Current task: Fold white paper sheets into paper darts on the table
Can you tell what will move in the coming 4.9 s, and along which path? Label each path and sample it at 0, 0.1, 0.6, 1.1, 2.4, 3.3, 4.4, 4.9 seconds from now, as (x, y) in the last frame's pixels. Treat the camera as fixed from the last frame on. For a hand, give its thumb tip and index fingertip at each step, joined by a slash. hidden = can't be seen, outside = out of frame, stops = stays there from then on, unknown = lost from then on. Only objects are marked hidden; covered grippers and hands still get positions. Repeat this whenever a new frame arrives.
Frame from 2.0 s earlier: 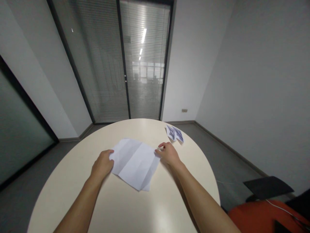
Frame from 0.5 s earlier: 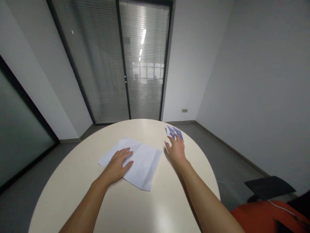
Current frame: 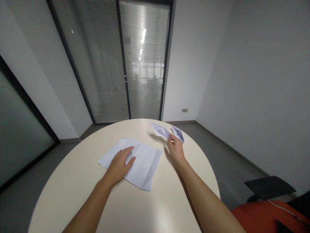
white paper dart sheet: (161, 131) (151, 134) (146, 156) (144, 152) (140, 152) (140, 147) (144, 155) (148, 161)
left hand: (134, 157)/(134, 148) (133, 153)/(126, 139) (144, 165)/(140, 143) (138, 156)/(139, 150) (124, 146)/(124, 150) (122, 145)/(122, 149) (129, 146)/(129, 149) (139, 153)/(136, 144)
right hand: (168, 138)/(167, 135) (162, 139)/(160, 136) (155, 146)/(152, 146) (157, 141)/(153, 144) (158, 149)/(151, 151) (160, 139)/(160, 141) (152, 149)/(149, 144) (152, 146)/(149, 142)

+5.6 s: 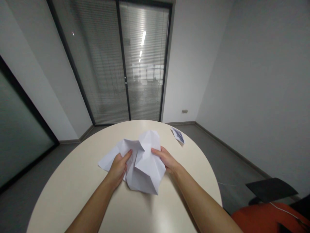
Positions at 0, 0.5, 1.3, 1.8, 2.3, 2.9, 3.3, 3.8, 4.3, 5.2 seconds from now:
white paper dart sheet: (144, 162) (138, 155) (134, 165) (134, 165) (130, 161) (134, 174) stops
white paper dart sheet: (178, 136) (178, 136) (178, 136) (178, 136) (178, 136) (175, 135) (160, 134) (139, 152) (140, 153) (138, 151)
left hand: (133, 149)/(135, 147) (118, 146)/(121, 143) (115, 153)/(116, 147) (133, 164)/(132, 155) (149, 193)/(153, 167) (152, 189)/(148, 191) (151, 179)/(155, 160) (130, 150)/(122, 143) (133, 152)/(121, 142) (125, 149)/(125, 152)
right hand: (150, 149)/(147, 148) (156, 144)/(153, 143) (151, 155)/(154, 169) (161, 152)/(157, 148) (163, 147)/(159, 144) (175, 146)/(176, 139) (169, 139)/(168, 134) (152, 148)/(150, 148) (158, 142)/(157, 144) (153, 148)/(149, 146)

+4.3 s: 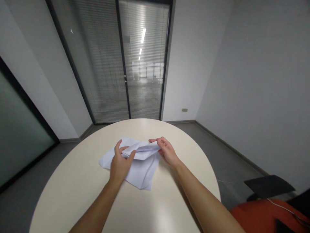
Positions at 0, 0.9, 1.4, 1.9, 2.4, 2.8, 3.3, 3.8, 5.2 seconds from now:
white paper dart sheet: (141, 150) (138, 149) (139, 149) (143, 144) (144, 144) (141, 148) (142, 146) (145, 153) (145, 170)
left hand: (134, 150)/(121, 140) (126, 147)/(126, 150) (123, 150)/(123, 155) (126, 152)/(127, 148) (127, 150)/(125, 150) (121, 147)/(119, 150) (122, 147)/(121, 148) (130, 148)/(130, 147) (126, 144)/(125, 147)
right hand: (158, 140)/(157, 142) (153, 146)/(149, 144) (153, 148)/(151, 148) (163, 138)/(163, 141) (168, 137)/(168, 144) (161, 142)/(161, 151) (158, 149)/(160, 132) (160, 141)/(159, 142) (155, 150)/(150, 146)

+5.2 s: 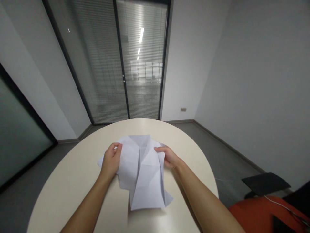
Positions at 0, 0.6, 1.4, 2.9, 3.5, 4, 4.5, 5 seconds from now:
stack of creased white paper sheets: (147, 186) (147, 186) (147, 186) (129, 163) (126, 154) (116, 146) (103, 150) (98, 151)
white paper dart sheet: (144, 171) (141, 158) (133, 158) (127, 157) (125, 150) (116, 143) (104, 147) (99, 148)
left hand: (124, 144)/(123, 147) (120, 148)/(121, 143) (108, 149)/(111, 148) (150, 177)/(146, 174) (129, 171)/(138, 163) (106, 166)/(118, 155) (106, 158)/(105, 155) (143, 155)/(141, 148)
right hand: (154, 150)/(149, 146) (157, 143)/(156, 143) (153, 146)/(152, 141) (154, 151)/(155, 147) (153, 153)/(150, 149) (155, 157)/(150, 155) (153, 159)/(153, 149) (151, 153)/(152, 148)

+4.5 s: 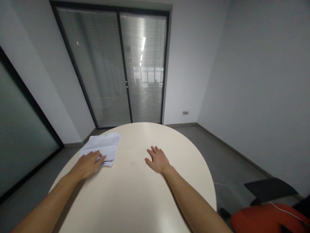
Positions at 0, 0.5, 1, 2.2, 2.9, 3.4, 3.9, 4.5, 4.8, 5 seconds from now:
stack of creased white paper sheets: (102, 150) (95, 146) stops
white paper dart sheet: (102, 148) (98, 149) (98, 149) (98, 149) (98, 149) (98, 149) (96, 149) (96, 150) (97, 147) (110, 143)
left hand: (103, 158)/(103, 156) (137, 155)/(137, 149) (137, 156)/(136, 149) (136, 156)/(136, 150) (136, 156)/(136, 150) (124, 151)/(125, 145) (111, 157)/(112, 155) (110, 153)/(109, 157) (113, 146)/(113, 148) (125, 148)/(126, 149)

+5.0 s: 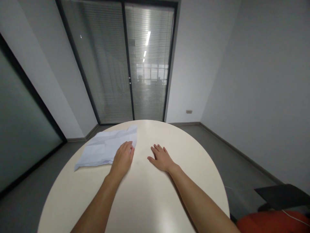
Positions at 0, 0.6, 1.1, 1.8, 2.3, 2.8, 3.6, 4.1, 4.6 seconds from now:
white paper dart sheet: (116, 142) (151, 157) (152, 165) (152, 174) (150, 167) (150, 167) (152, 179) (151, 184) (150, 180)
left hand: (133, 149)/(134, 150) (153, 171)/(154, 174) (148, 169)/(146, 158) (146, 168)/(146, 157) (144, 163)/(143, 155) (139, 160)/(133, 152) (144, 164)/(146, 160) (143, 166)/(145, 158) (142, 163)/(144, 155)
right hand: (149, 157)/(151, 148) (151, 152)/(152, 144) (151, 155)/(154, 147) (153, 155)/(154, 147) (149, 159)/(151, 149) (149, 160)/(151, 150) (151, 159)/(155, 151) (146, 167)/(147, 154) (148, 164)/(151, 151)

